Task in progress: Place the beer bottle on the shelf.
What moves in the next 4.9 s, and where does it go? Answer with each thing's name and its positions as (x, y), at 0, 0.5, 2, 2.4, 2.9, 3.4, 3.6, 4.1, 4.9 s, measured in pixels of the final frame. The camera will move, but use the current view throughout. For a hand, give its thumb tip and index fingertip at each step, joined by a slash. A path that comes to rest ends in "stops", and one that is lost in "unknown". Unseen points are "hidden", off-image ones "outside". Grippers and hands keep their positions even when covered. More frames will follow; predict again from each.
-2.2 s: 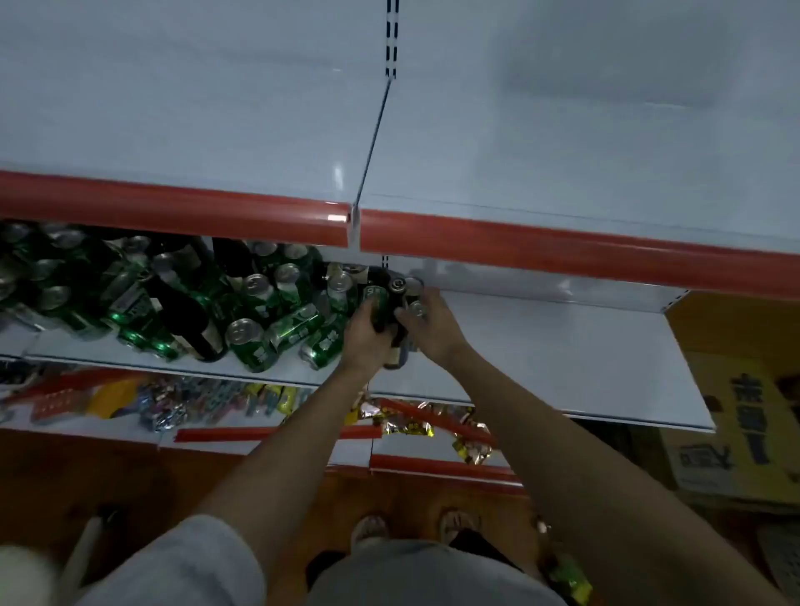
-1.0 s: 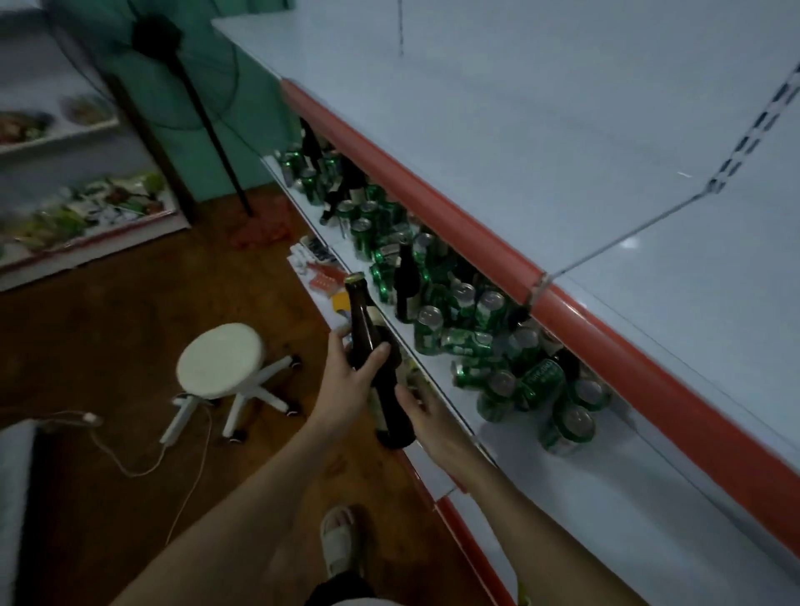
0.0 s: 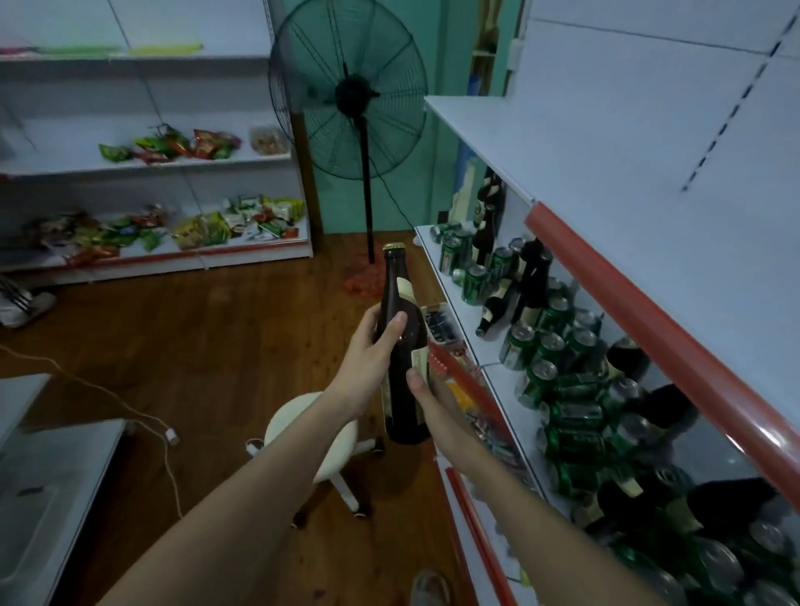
brown beer bottle with cream label: (402, 350) (396, 267) (382, 162) (374, 158) (378, 154) (421, 168) (441, 178) (463, 189) (474, 195)
left hand: (405, 315)/(405, 306) (400, 236)/(395, 237) (383, 145)/(382, 150) (379, 143)/(378, 148) (384, 151)/(387, 145) (424, 173)/(432, 169) (441, 182)/(452, 177) (463, 188)/(470, 188) (467, 202)/(474, 205)
right hand: (403, 369)/(398, 354) (399, 279)/(390, 276) (381, 169)/(378, 175) (370, 163)/(371, 169) (379, 156)/(382, 155) (425, 152)/(430, 154) (443, 165)/(450, 167) (464, 181)/(471, 186) (467, 187)/(481, 191)

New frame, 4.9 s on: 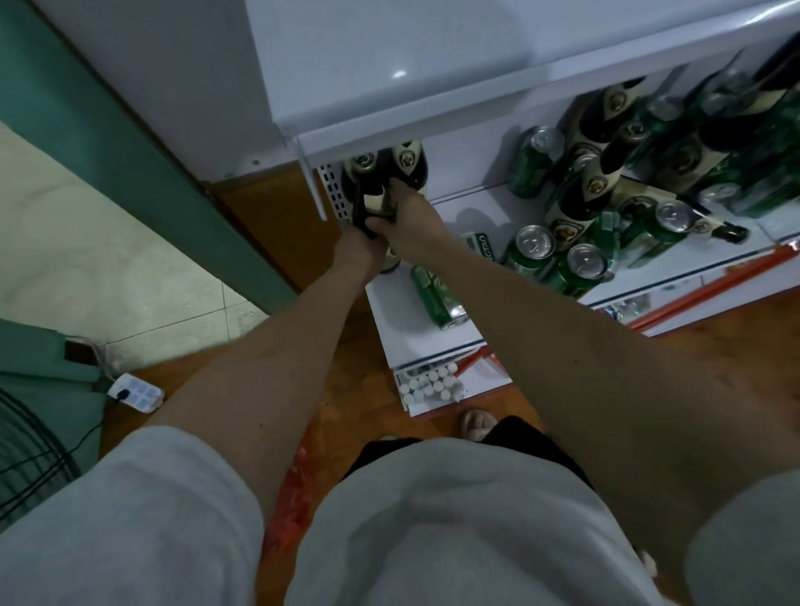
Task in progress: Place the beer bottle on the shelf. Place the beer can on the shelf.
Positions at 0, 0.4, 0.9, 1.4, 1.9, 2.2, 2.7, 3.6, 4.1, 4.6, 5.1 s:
green and silver beer can: (439, 297) (439, 297) (439, 297) (439, 297) (439, 297) (439, 297) (439, 297) (439, 297) (439, 297) (425, 305) (402, 294)
left hand: (381, 233)/(366, 223) (426, 250)/(396, 281) (486, 311)/(431, 307) (540, 382)/(501, 368) (573, 364)/(527, 337) (577, 352)/(541, 331) (516, 341)/(494, 310) (499, 352)/(495, 314) (501, 357)/(500, 320) (453, 344)/(451, 331) (444, 320)/(418, 321)
right hand: (368, 215)/(382, 185) (427, 240)/(435, 244) (507, 324)/(537, 333) (578, 406)/(585, 419) (614, 385)/(618, 377) (618, 360)/(635, 366) (535, 340)/(510, 323) (536, 325)/(503, 324) (540, 323)/(505, 326) (501, 352)/(486, 340) (445, 314)/(418, 303)

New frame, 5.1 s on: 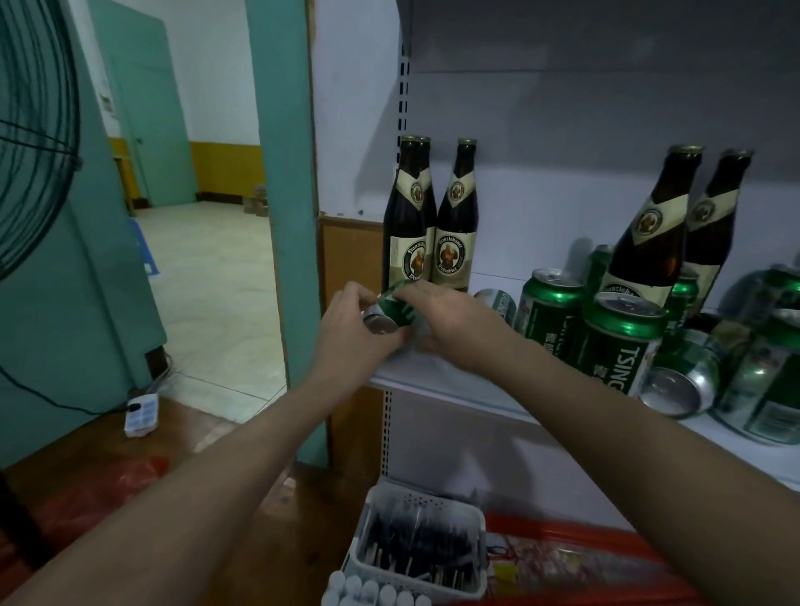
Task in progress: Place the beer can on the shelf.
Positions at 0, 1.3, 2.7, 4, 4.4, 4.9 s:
green and silver beer can: (391, 312) (532, 322) (557, 351) stops
green Tsingtao beer can: (495, 306) (495, 306) (479, 324) (496, 189) (654, 161) outside
left hand: (411, 330)/(379, 305) (570, 278)/(554, 262) (482, 323)/(463, 302) (542, 142)/(490, 116) (738, 97)/(695, 72) outside
right hand: (419, 337)/(393, 294) (530, 315)/(547, 284) (488, 307)/(455, 279) (504, 193)/(498, 149) (674, 156)/(675, 110) outside

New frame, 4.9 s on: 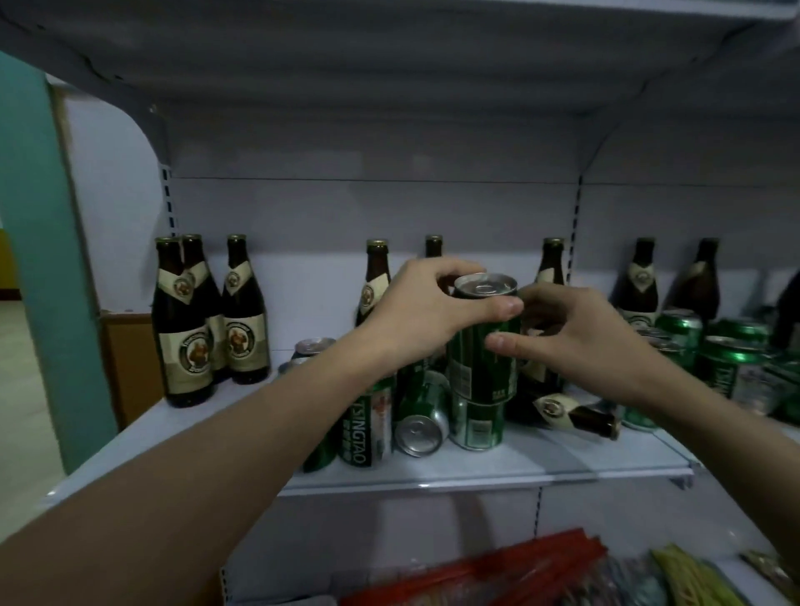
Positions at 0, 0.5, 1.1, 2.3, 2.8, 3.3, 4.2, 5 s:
green Tsingtao beer can: (484, 339) (574, 405) (547, 415) (538, 392) stops
brown beer bottle with cream label: (375, 296) (375, 296) (375, 296) (382, 315) (382, 279) (352, 226) (151, 336) (156, 338)
left hand: (521, 307)/(503, 282) (611, 381)/(588, 346) (569, 382)/(560, 353) (396, 288)/(378, 265) (391, 231)/(378, 216) (356, 146)/(333, 153) (163, 301)/(131, 253) (165, 376)/(141, 345)
right hand: (492, 341)/(492, 309) (577, 413)/(580, 386) (537, 406)/(554, 391) (372, 325)/(394, 297) (374, 275)/(390, 252) (334, 235)/(362, 220) (132, 355)/(160, 332) (133, 418)/(163, 362)

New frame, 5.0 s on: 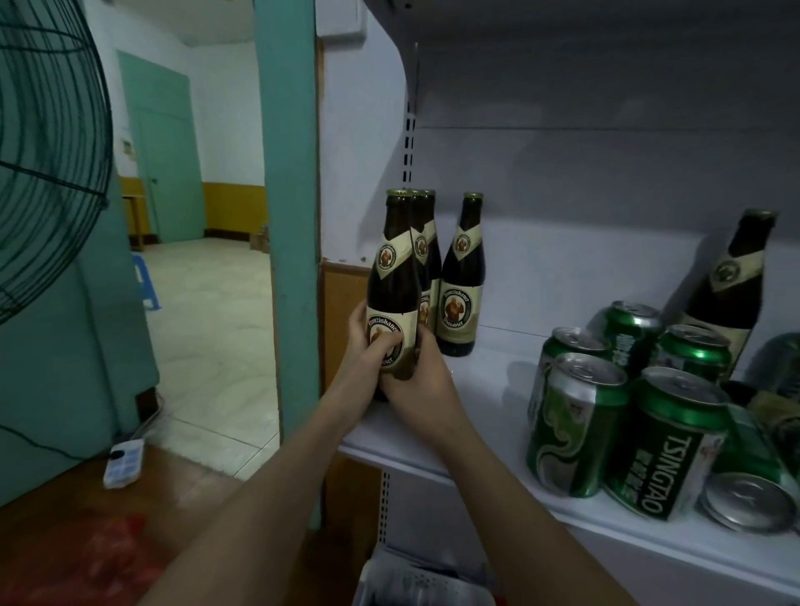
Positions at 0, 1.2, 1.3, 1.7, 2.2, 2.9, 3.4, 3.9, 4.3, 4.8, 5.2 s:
green Tsingtao beer can: (566, 350) (566, 350) (566, 350) (566, 350) (569, 340) outside outside outside outside outside hidden
green and silver beer can: (748, 475) (748, 475) (748, 475) (748, 475) (748, 475) (748, 475) (748, 475) (748, 475) (748, 475) (748, 475) (763, 465)
left hand: (401, 334)/(377, 298) (430, 272)/(429, 256) (501, 271)/(503, 252) (592, 326)/(574, 304) (567, 312)/(568, 317) outside outside outside outside outside outside
right hand: (373, 371)/(397, 319) (477, 257)/(480, 235) (526, 232)/(527, 211) (589, 333)/(595, 317) (577, 326)/(573, 323) outside outside outside outside outside outside

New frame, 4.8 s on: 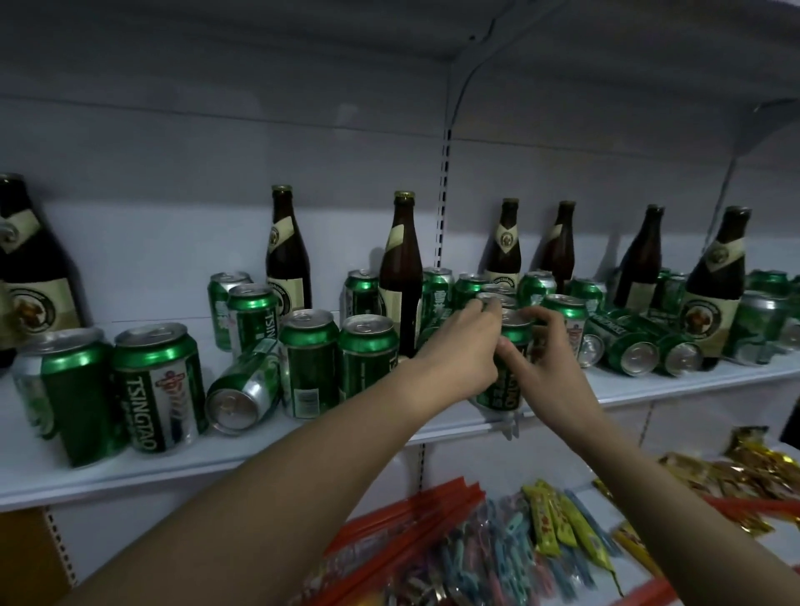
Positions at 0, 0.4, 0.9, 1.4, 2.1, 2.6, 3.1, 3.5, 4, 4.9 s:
green Tsingtao beer can: (504, 362) (478, 355) stops
green and silver beer can: (246, 389) (256, 376) (269, 362) (269, 364) (230, 254) (238, 275) (239, 351) (240, 368) (240, 388) (230, 386)
left hand: (487, 358)/(498, 292) (393, 274)/(397, 245) (251, 409)/(259, 364) (251, 431)/(250, 378) (215, 284)/(222, 237) (237, 298)/(209, 222) (253, 337)/(261, 282) (251, 336)/(267, 300) (247, 350)/(276, 317) (302, 292)/(332, 287)
right hand: (493, 337)/(515, 310) (458, 275)/(461, 263) (229, 288)/(245, 297) (236, 347)/(266, 340) (211, 195)/(203, 208) (278, 256)/(236, 249) (212, 363)/(235, 286) (217, 362)/(231, 296) (217, 385)/(237, 314) (417, 325)/(399, 310)

